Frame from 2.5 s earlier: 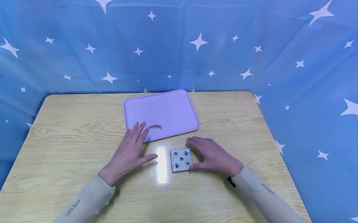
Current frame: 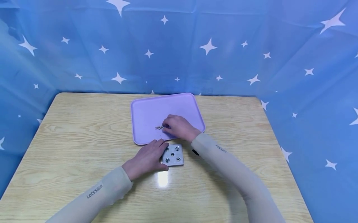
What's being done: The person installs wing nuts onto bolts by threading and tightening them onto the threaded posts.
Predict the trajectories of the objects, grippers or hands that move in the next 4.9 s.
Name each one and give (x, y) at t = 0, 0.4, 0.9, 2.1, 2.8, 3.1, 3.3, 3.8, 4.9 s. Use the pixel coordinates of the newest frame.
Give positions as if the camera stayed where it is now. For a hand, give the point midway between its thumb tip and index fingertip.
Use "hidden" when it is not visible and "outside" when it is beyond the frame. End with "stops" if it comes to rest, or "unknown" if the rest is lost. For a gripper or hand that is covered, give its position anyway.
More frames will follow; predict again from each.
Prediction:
small metal wing nut: (165, 127) (166, 127) (181, 134) (187, 143) (181, 147) stops
right hand: (167, 128) (169, 128) (184, 133) (191, 145) (184, 149) stops

